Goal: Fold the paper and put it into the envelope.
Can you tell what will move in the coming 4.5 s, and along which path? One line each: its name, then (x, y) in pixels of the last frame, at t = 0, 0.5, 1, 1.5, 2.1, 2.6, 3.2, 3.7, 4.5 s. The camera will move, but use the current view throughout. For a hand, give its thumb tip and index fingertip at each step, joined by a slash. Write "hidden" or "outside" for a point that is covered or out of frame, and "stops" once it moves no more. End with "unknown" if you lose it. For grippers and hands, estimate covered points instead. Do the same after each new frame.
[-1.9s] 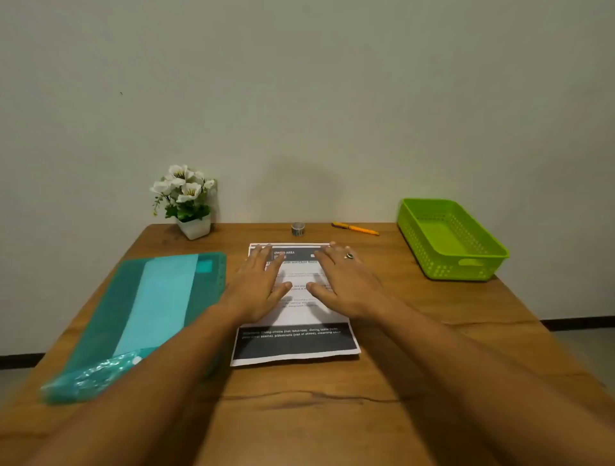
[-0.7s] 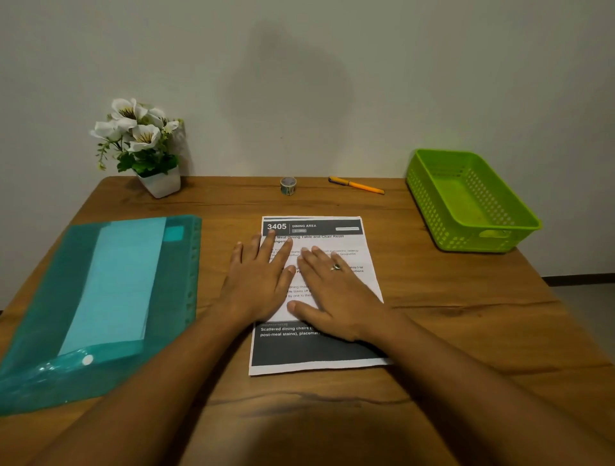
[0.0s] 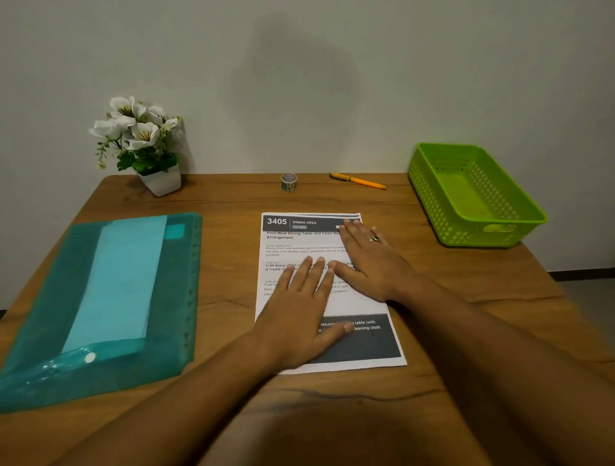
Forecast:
printed paper sheet: (322, 286) (322, 286) (322, 286) (319, 284) (315, 284) (320, 293) (324, 300) (322, 310) (317, 312)
left hand: (350, 322)/(331, 266) (298, 254)/(283, 221) (296, 254)/(282, 219) (298, 254)/(274, 213) (298, 238)/(279, 175) (310, 237)/(301, 232) (305, 240)/(297, 235) (266, 245)/(264, 239) (299, 255)/(293, 236)
right hand: (333, 259)/(342, 225) (318, 265)/(330, 228) (338, 249)/(353, 214) (339, 253)/(344, 204) (336, 228)/(332, 216) (311, 240)/(320, 237) (353, 240)/(358, 233) (359, 243)/(365, 236) (333, 259)/(341, 240)

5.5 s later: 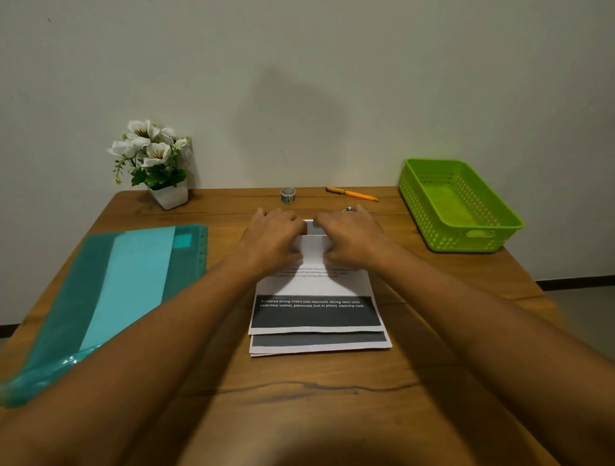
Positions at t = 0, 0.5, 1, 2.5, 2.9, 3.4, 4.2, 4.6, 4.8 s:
printed paper sheet: (313, 280) (314, 289) (316, 292) (313, 292) (319, 298) (311, 295) (324, 293) (317, 271) (317, 274)
left hand: (302, 251)/(302, 230) (305, 257)/(296, 250) (301, 263)/(295, 256) (312, 290)/(310, 259) (293, 290)/(282, 254) (306, 290)/(295, 256) (309, 300)/(302, 261) (302, 260)/(302, 239) (302, 259)/(308, 246)
right hand: (327, 248)/(321, 229) (312, 263)/(320, 257) (344, 267)/(351, 260) (318, 295)/(319, 261) (352, 291)/(358, 258) (319, 294)/(322, 260) (342, 298)/(347, 242) (336, 261)/(324, 228) (329, 262)/(328, 256)

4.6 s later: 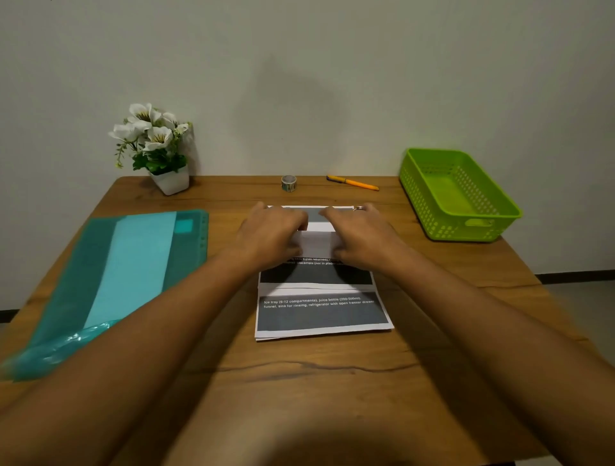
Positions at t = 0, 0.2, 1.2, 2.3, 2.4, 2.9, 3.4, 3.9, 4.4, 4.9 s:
printed paper sheet: (317, 256) (316, 259) (314, 267) (315, 264) (315, 263) (306, 265) (316, 264) (318, 265) (305, 241) (295, 232)
left hand: (302, 245)/(302, 224) (302, 243)/(308, 232) (279, 263)/(283, 251) (292, 268)/(272, 238) (297, 265)/(271, 237) (288, 267)/(277, 237) (293, 268)/(276, 242) (291, 266)/(281, 249) (294, 208)/(299, 208) (284, 164)/(290, 170)
right hand: (335, 246)/(324, 214) (328, 247)/(328, 241) (352, 257)/(358, 252) (350, 270)/(355, 245) (350, 270)/(355, 245) (324, 271)/(331, 244) (352, 272)/(358, 243) (351, 272)/(358, 244) (317, 213)/(313, 214) (305, 192)/(302, 206)

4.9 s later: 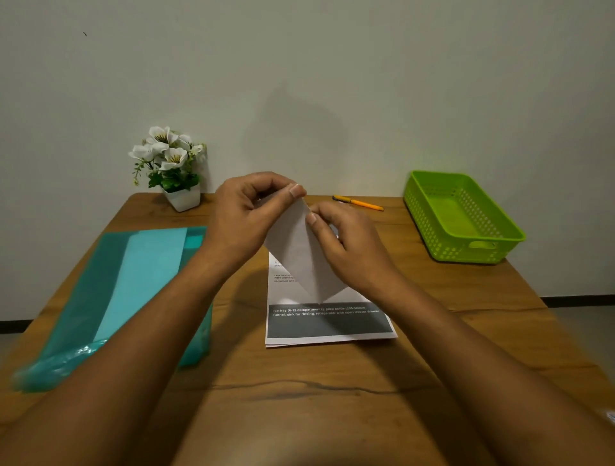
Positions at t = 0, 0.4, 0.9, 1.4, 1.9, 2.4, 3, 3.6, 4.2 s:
printed paper sheet: (304, 252) (292, 226) (316, 212) (319, 234) (320, 241) (304, 234) (322, 250) (331, 265) (329, 262)
left hand: (295, 188)/(300, 193) (261, 169)/(266, 169) (255, 202)/(251, 194) (308, 208)/(308, 208) (313, 195)/(311, 183) (283, 178)/(282, 176) (272, 220)/(273, 218) (305, 272)/(304, 251) (307, 273)/(300, 249)
right hand: (314, 214)/(311, 227) (346, 240)/(338, 252) (371, 188)/(368, 185) (343, 186)/(344, 164) (322, 199)/(315, 203) (331, 219)/(325, 226) (376, 234)/(371, 235) (376, 249)/(376, 237) (328, 270)/(329, 249)

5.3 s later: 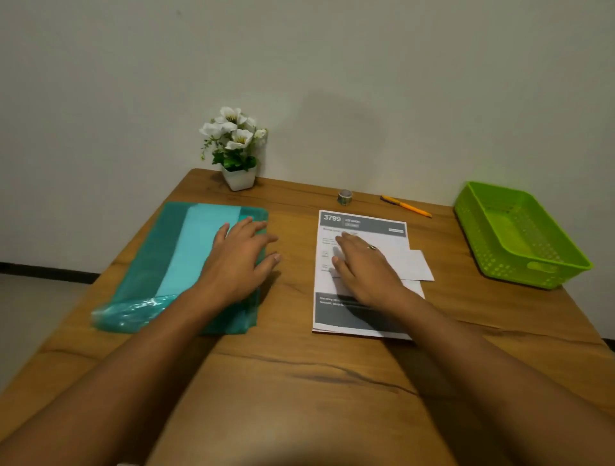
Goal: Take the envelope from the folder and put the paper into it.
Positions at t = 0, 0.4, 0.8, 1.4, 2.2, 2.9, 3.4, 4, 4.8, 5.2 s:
white envelope: hidden hidden hidden hidden (194, 255) (202, 260) (209, 267) (173, 250) (318, 189) (362, 219)
teal plastic folder: (190, 264) (201, 265) (196, 267) (197, 270) (195, 272) (196, 273) (197, 273) (194, 277) (197, 264) (197, 264)
left hand: (281, 251)/(278, 233) (166, 269)/(163, 288) (167, 307)/(145, 314) (176, 318)/(184, 295) (170, 291)/(168, 291) (184, 308)/(180, 289) (178, 313)/(179, 287) (186, 305)/(172, 303) (280, 214)/(289, 188) (333, 224)/(337, 214)
right hand: (334, 253)/(338, 233) (203, 280)/(203, 266) (198, 283)/(200, 284) (191, 328)/(192, 281) (194, 299)/(195, 294) (194, 295)/(193, 296) (209, 308)/(210, 306) (192, 222)/(191, 217) (357, 196)/(349, 183) (408, 227)/(411, 216)

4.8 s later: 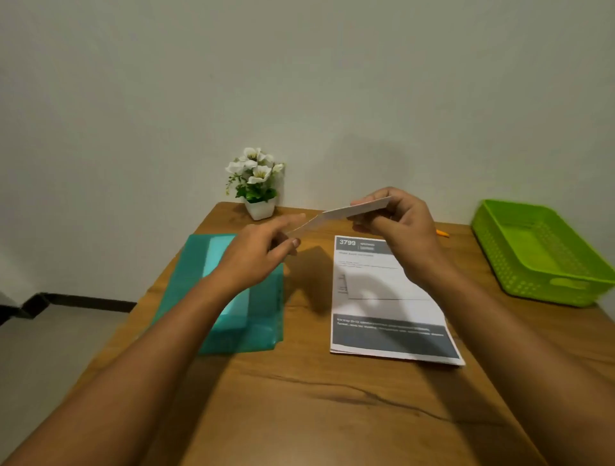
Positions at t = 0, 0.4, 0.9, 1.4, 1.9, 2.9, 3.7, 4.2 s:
printed paper sheet: (386, 282) (386, 282) (386, 282) (386, 282) (399, 286) (438, 295) (422, 300) (403, 299)
white envelope: (332, 215) (376, 241) (349, 248) (340, 246) stops
left hand: (297, 239)/(304, 216) (348, 247)/(351, 238) (334, 258)/(328, 243) (375, 287)/(369, 269) (363, 272)/(357, 286) (360, 272)/(360, 266) (361, 281)/(368, 269) (361, 282)/(371, 273)
right hand: (367, 220)/(359, 208) (420, 247)/(423, 237) (389, 267)/(392, 269) (381, 276)/(381, 277) (388, 294)/(389, 257) (439, 286)/(438, 274) (422, 282)/(419, 270) (401, 287)/(399, 277)

